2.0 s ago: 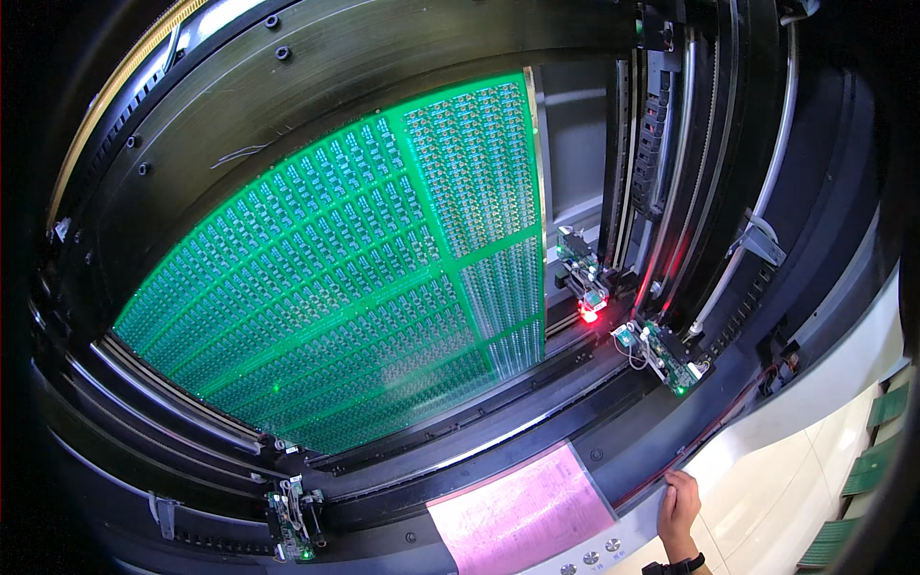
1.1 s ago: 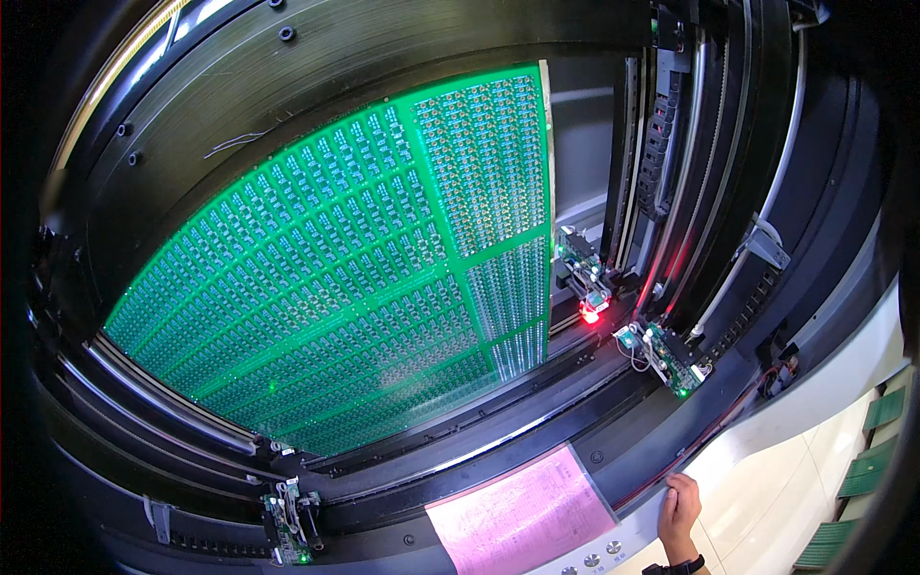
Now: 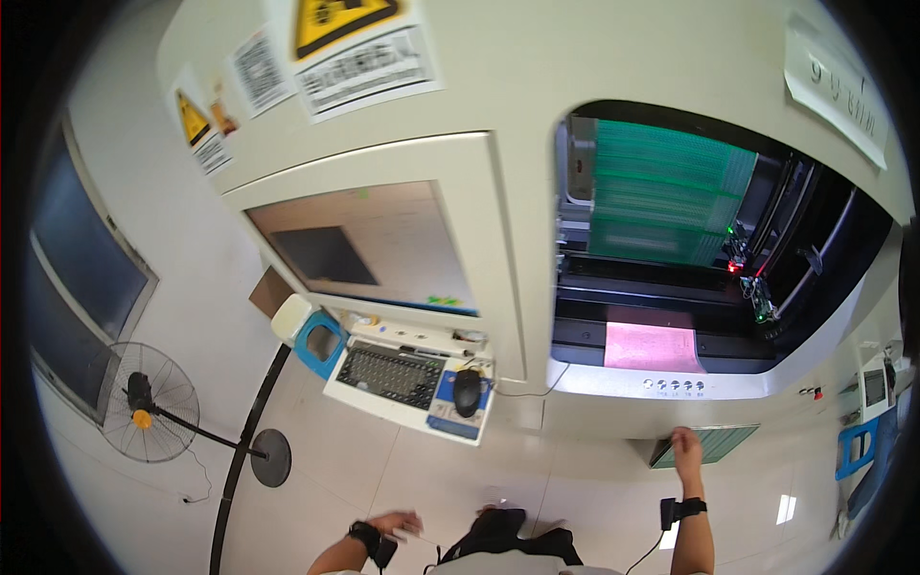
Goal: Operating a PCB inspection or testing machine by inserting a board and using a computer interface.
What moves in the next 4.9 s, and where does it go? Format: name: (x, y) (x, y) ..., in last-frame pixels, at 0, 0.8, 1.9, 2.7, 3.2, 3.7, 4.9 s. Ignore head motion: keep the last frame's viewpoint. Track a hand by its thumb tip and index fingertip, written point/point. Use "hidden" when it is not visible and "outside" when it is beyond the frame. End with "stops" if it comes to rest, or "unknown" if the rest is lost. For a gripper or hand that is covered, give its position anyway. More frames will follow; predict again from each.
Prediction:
black computer mouse: (467, 392) (503, 388) (507, 389) stops
left hand: (410, 516)/(417, 524) (350, 371)/(348, 368) stops
right hand: (673, 434)/(673, 430) (458, 402)/(467, 379) (469, 400)/(476, 379) stops

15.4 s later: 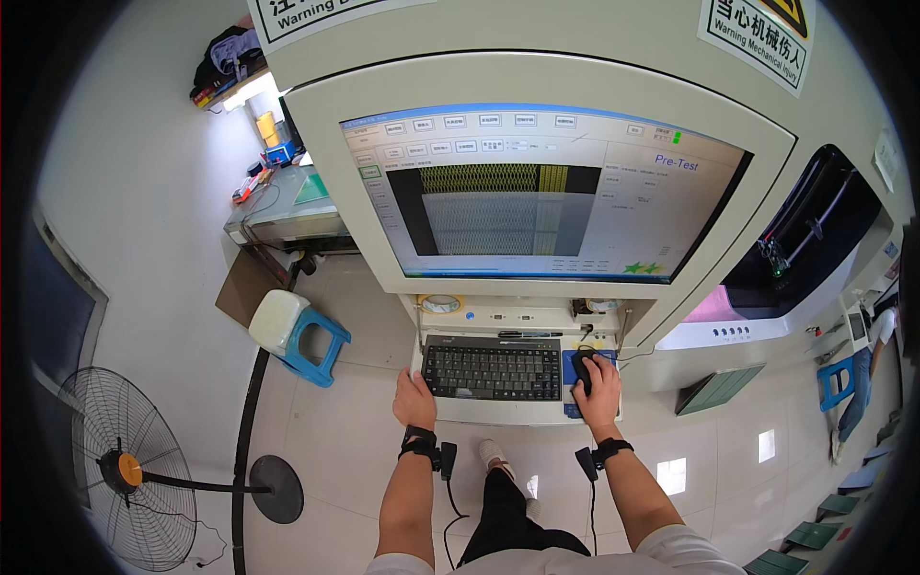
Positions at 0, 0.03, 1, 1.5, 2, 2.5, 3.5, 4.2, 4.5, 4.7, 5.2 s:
left hand: (416, 374)/(407, 369) (416, 374)/(407, 369) (412, 369)/(404, 366) (411, 370)/(403, 366) (411, 370)/(403, 366) (411, 370)/(403, 366) (410, 369)/(401, 365) (406, 366)/(400, 364) (397, 368)/(402, 379) (400, 365)/(405, 376) (424, 373)/(410, 378)

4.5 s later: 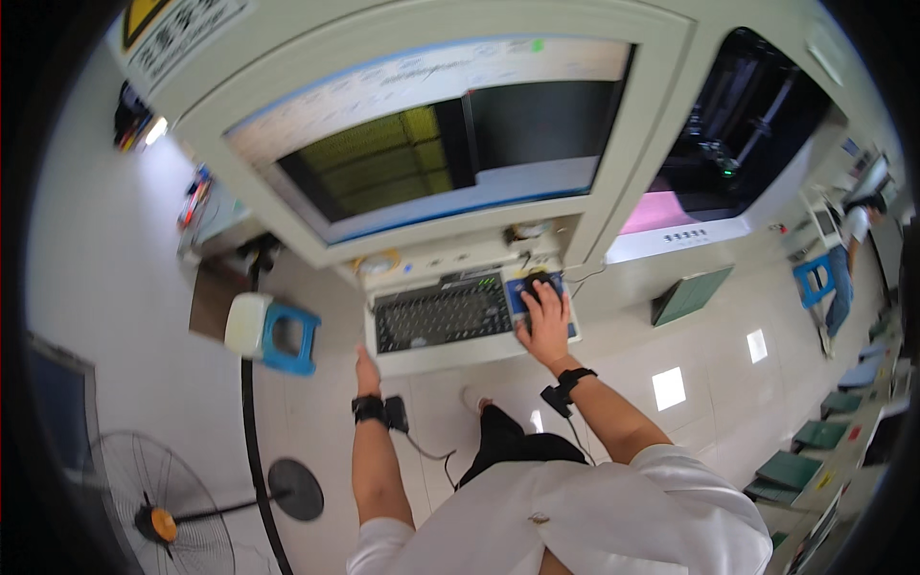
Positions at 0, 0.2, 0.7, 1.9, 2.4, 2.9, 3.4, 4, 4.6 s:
left hand: (351, 348)/(362, 356) (351, 344)/(362, 353) (376, 345)/(367, 353) (346, 347)/(356, 365) (340, 349)/(353, 371) (335, 345)/(350, 367) (346, 350)/(353, 367) (371, 343)/(365, 360) (370, 344)/(365, 359)
right hand: (513, 326)/(517, 295) (505, 335)/(499, 311) (506, 339)/(500, 328) (485, 337)/(483, 333) (478, 339)/(476, 335) (478, 337)/(476, 332) (477, 341)/(476, 336) (497, 338)/(492, 322) (486, 338)/(486, 322)

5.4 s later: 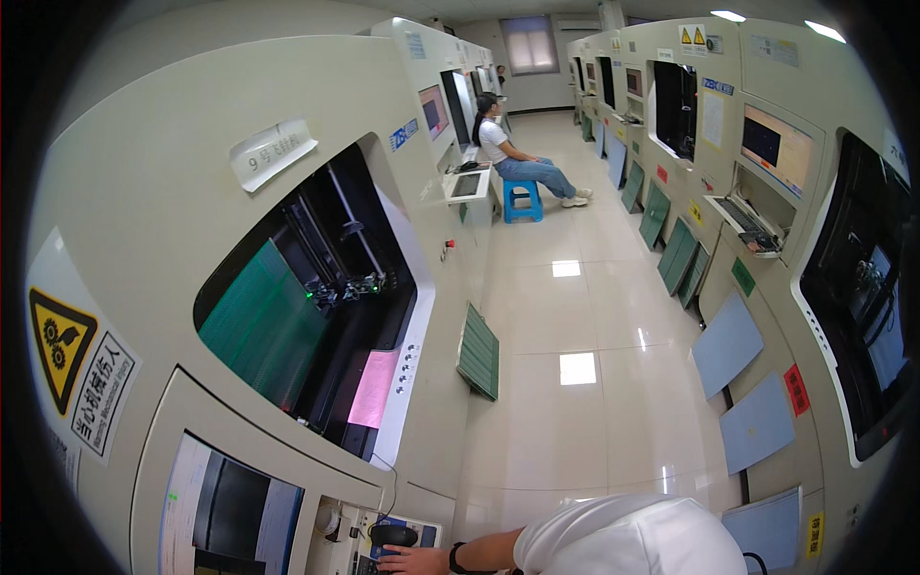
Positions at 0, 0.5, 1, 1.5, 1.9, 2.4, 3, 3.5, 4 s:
left hand: outside (376, 572)/(396, 573) outside outside outside outside stops

